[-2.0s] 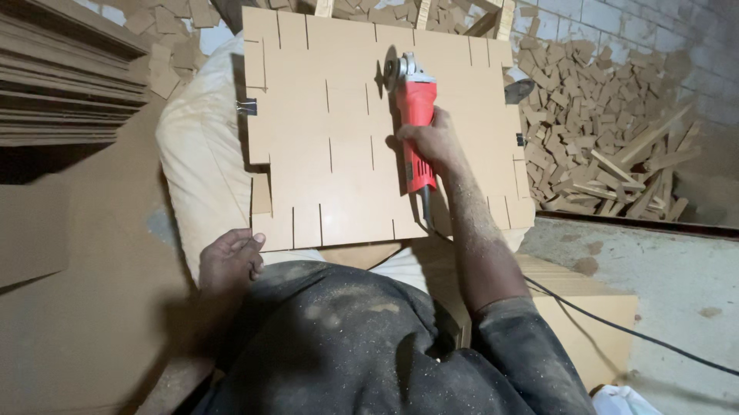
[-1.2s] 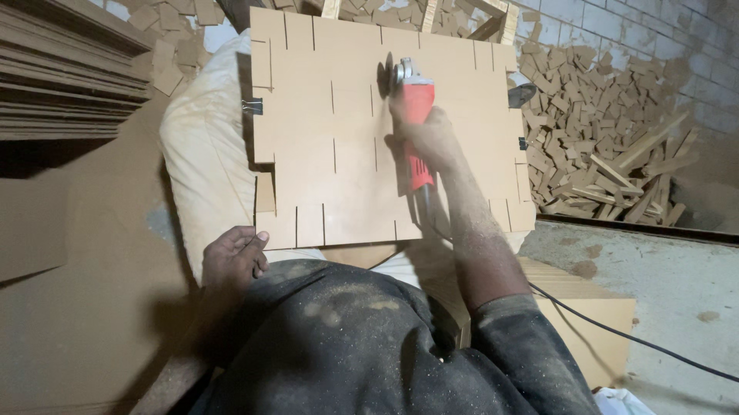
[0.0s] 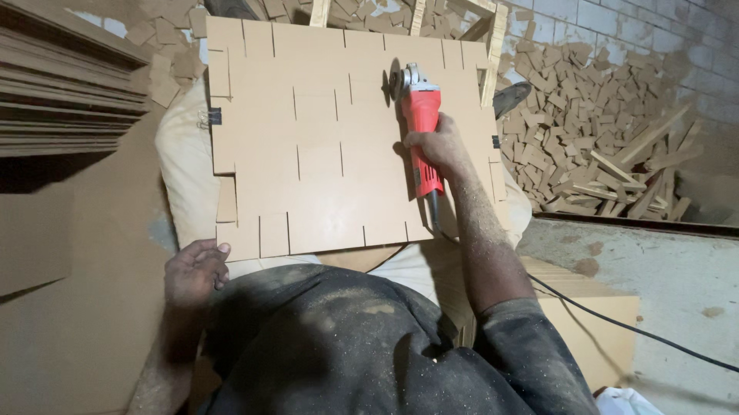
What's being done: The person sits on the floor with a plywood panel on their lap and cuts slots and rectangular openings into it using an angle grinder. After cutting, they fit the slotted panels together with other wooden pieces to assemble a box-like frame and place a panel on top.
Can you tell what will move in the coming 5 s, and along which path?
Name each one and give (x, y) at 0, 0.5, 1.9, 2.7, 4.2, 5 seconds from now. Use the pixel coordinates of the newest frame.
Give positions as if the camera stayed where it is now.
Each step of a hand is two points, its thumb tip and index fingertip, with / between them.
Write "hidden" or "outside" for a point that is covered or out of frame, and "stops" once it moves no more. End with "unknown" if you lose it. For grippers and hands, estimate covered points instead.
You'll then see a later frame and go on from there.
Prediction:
red angle grinder: (421, 127) (420, 127) (432, 141) (465, 150) (465, 200) (463, 202)
left hand: (227, 248)/(226, 248) (229, 249)/(227, 246) (222, 247)/(218, 248) (203, 240)/(200, 236) (301, 259)/(281, 223) (334, 253)/(326, 220)
right hand: (409, 142)/(413, 121) (405, 134)/(404, 129) (411, 146)/(421, 148) (452, 163)/(460, 139) (453, 216)/(464, 191) (446, 211)/(462, 194)

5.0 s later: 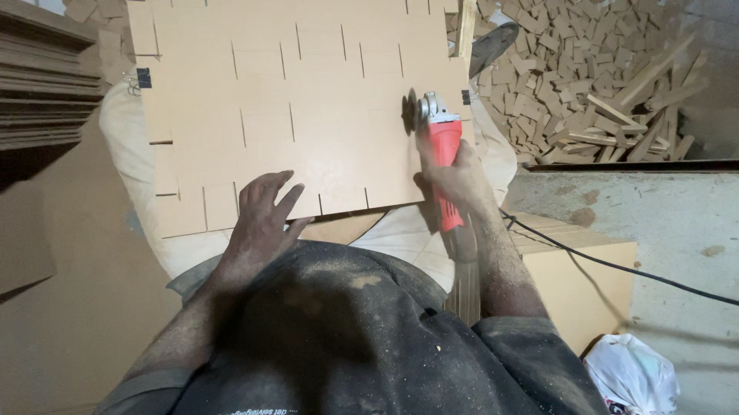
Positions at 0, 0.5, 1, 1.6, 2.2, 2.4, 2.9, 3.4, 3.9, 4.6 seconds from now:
red angle grinder: (442, 156) (430, 170) (408, 159) (404, 159) (397, 183) (394, 181) (389, 181) (380, 182) (350, 183) (344, 182)
right hand: (424, 167)/(442, 148) (416, 189)/(428, 164) (397, 179)/(407, 156) (392, 177)/(405, 151) (383, 203)/(396, 175) (382, 203)/(394, 175) (370, 200)/(392, 176) (365, 203)/(381, 172) (336, 203)/(346, 178) (315, 204)/(344, 178)

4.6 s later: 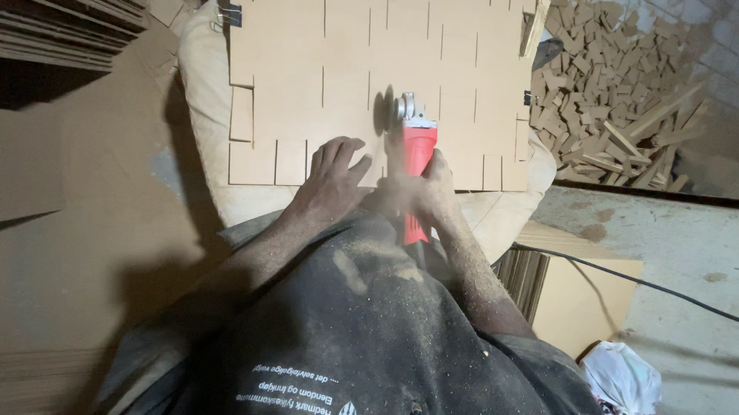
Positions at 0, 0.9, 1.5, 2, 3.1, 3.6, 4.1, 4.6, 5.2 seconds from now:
red angle grinder: (417, 161) (518, 171) (619, 217) (586, 210) (578, 65) (539, 13) (539, 11) (539, 14) (548, 27)
slotted plywood panels clipped together: (382, 66) (385, 64) (443, 46) (437, 51) (424, 53) (423, 50) stops
left hand: (370, 191)/(364, 161) (428, 179)/(426, 173) (382, 137)/(383, 141) (351, 26)/(351, 20) (324, 119)/(303, 74) (322, 118)/(300, 73) (321, 115)/(295, 72) (319, 116)/(293, 75) (323, 117)/(303, 73)
right hand: (387, 178)/(414, 157) (497, 181)/(507, 166) (591, 221)/(607, 208) (561, 219)/(572, 206) (558, 80)/(568, 64) (522, 24)/(527, 10) (524, 18)/(526, 8) (520, 15)/(522, 22) (533, 36)/(536, 25)

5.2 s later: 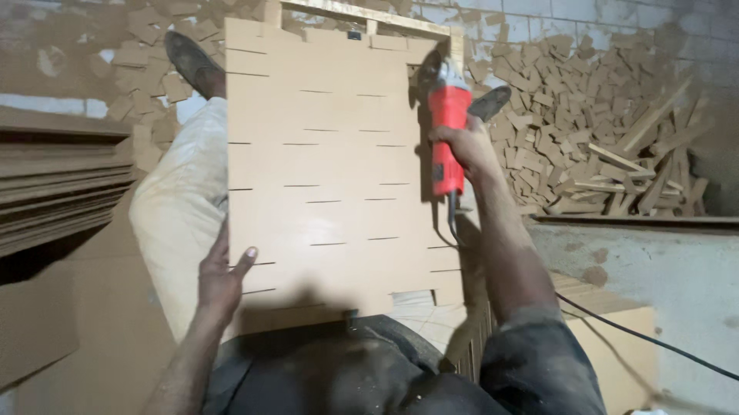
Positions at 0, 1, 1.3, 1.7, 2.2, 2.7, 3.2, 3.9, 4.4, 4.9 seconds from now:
red angle grinder: (448, 122) (303, 104) (303, 107) (300, 109) (324, 123) (352, 144) (352, 142) (349, 144) (367, 149) (374, 139)
slotted plywood panels clipped together: (342, 161) (343, 171) (342, 172) (343, 172) (344, 172) (348, 172) (350, 173) stops
left hand: (256, 249)/(233, 216) (289, 271)/(260, 233) (290, 270)/(260, 231) (290, 271)/(262, 233) (288, 269)/(261, 231) stops
right hand: (435, 133)/(438, 121) (288, 115)/(303, 97) (288, 118)/(297, 105) (277, 121)/(287, 110) (311, 136)/(324, 117) (340, 159)/(345, 140) (341, 157)/(345, 137) (336, 161)/(338, 148) (353, 163)/(358, 141) (363, 153)/(364, 136)

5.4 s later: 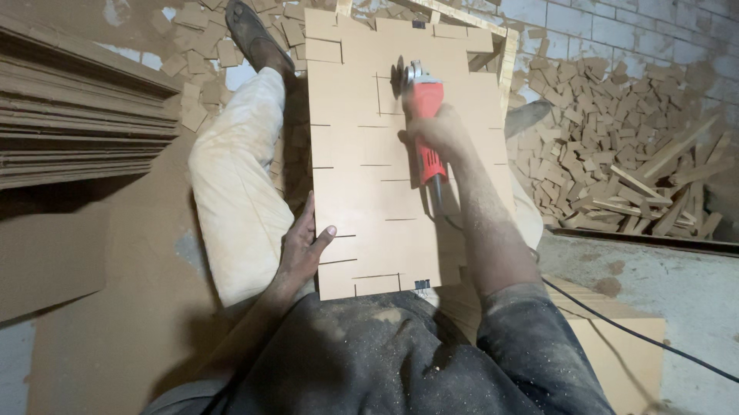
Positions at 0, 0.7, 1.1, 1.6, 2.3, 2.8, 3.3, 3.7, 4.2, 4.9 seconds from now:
red angle grinder: (425, 119) (451, 132) (458, 119) (456, 119) (458, 133) (476, 119) (473, 117) (473, 131) (479, 172) (474, 173)
right hand: (408, 121)/(411, 121) (436, 141)/(441, 122) (445, 129)/(449, 113) (435, 134)/(442, 122) (447, 144)/(449, 129) (463, 129)/(468, 114) (453, 132)/(460, 124) (461, 144)/(462, 130) (465, 186)/(472, 166) (456, 185)/(466, 174)

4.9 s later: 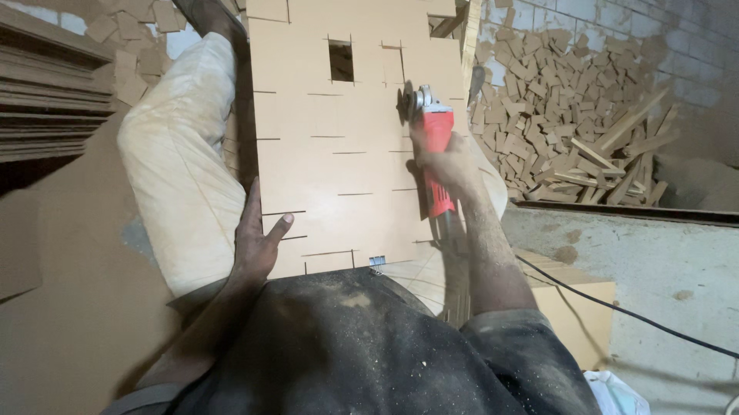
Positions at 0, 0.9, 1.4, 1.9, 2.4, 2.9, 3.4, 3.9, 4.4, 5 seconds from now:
red angle grinder: (435, 146) (450, 155) (456, 149) (453, 148) (469, 165) (478, 155) (478, 155) (475, 153) (480, 176) (408, 192)
slotted plywood panels clipped together: (358, 118) (359, 120) (360, 121) (360, 121) (358, 120) (354, 122) (355, 123) (356, 122) (354, 121) (377, 129)
left hand: (292, 215)/(265, 175) (292, 216)/(262, 178) (292, 217)/(264, 178) (292, 215)/(262, 178) (285, 215)/(257, 174) (278, 215)/(250, 172) (279, 215)/(250, 171) (278, 213)/(248, 171) (280, 214)/(252, 171) (319, 233)/(285, 195)
right hand: (417, 159)/(428, 147) (438, 176)/(457, 149) (439, 165)/(452, 142) (440, 162)/(443, 138) (455, 179)/(463, 155) (465, 167)/(472, 148) (459, 172)/(473, 149) (462, 164)/(466, 149) (468, 187)/(471, 169) (394, 205)/(404, 182)

